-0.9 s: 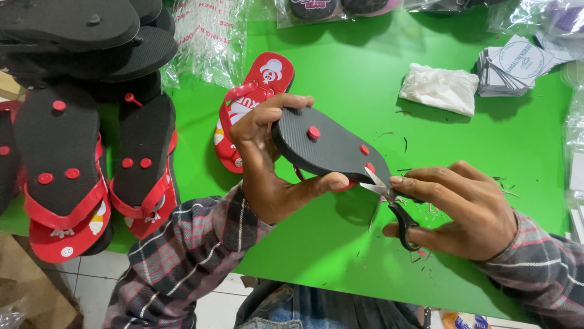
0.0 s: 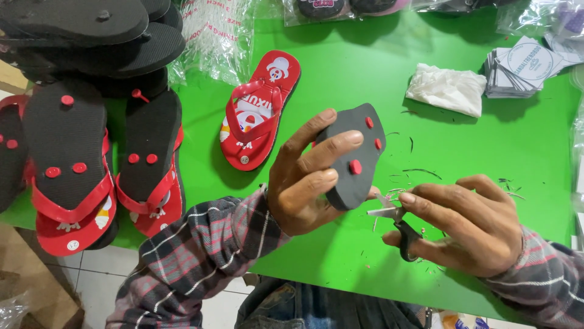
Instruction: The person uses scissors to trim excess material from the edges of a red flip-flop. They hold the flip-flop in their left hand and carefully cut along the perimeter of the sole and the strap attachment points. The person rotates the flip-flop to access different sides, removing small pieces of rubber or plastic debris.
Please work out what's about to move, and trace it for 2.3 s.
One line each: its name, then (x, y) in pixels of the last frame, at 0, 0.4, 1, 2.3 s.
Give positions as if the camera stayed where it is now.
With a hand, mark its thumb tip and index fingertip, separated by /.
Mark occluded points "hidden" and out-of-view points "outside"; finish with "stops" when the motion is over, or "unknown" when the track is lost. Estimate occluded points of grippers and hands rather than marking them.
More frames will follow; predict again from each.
red flip-flop with black sole: (354, 155) (357, 156) (362, 150) (361, 145)
left hand: (376, 190)/(328, 177) (380, 183)/(354, 188) (392, 172)/(367, 173) (393, 173)/(361, 170)
right hand: (387, 238)/(406, 198) (384, 234)/(409, 207) (394, 229)/(417, 203) (389, 224)/(413, 195)

